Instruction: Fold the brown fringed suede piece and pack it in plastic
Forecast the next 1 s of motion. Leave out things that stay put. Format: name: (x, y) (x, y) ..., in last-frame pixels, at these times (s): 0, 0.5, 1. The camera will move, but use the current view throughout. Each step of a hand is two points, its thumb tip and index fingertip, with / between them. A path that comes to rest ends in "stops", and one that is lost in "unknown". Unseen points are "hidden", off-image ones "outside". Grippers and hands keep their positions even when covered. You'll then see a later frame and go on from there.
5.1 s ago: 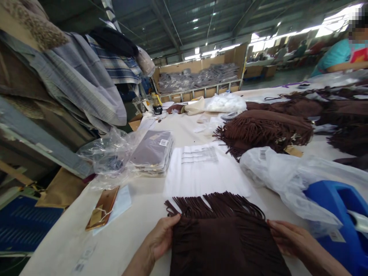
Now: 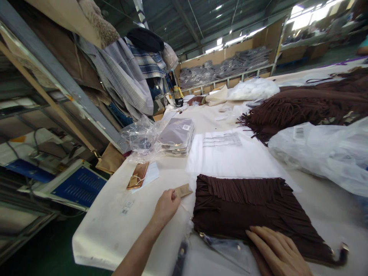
small tan paper tag: (183, 191) (190, 196) hidden
left hand: (176, 198)/(178, 196) (183, 196)/(183, 193) (191, 197)/(193, 206)

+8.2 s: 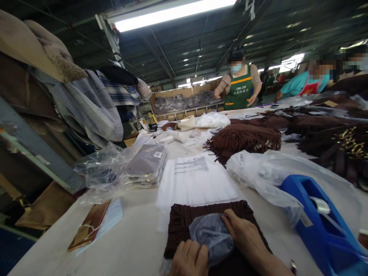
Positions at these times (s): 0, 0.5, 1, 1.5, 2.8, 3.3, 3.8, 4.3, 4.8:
brown fringed suede piece: (214, 239) (214, 239) (214, 239) (215, 236) (217, 229) stops
strap wrapped in clear plastic: (211, 237) (209, 231) (208, 236) (209, 233) hidden (215, 230) stops
right hand: (226, 219)/(225, 224) (225, 220)/(223, 223) (225, 219)/(225, 226) (218, 238)/(210, 218) (210, 210)/(210, 202) unknown

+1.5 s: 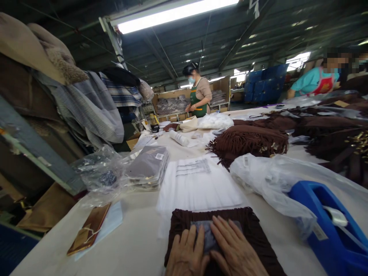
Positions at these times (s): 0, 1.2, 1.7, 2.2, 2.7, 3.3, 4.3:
brown fringed suede piece: (219, 244) (220, 233) stops
right hand: (221, 246)/(213, 223) (212, 214)/(213, 205) unknown

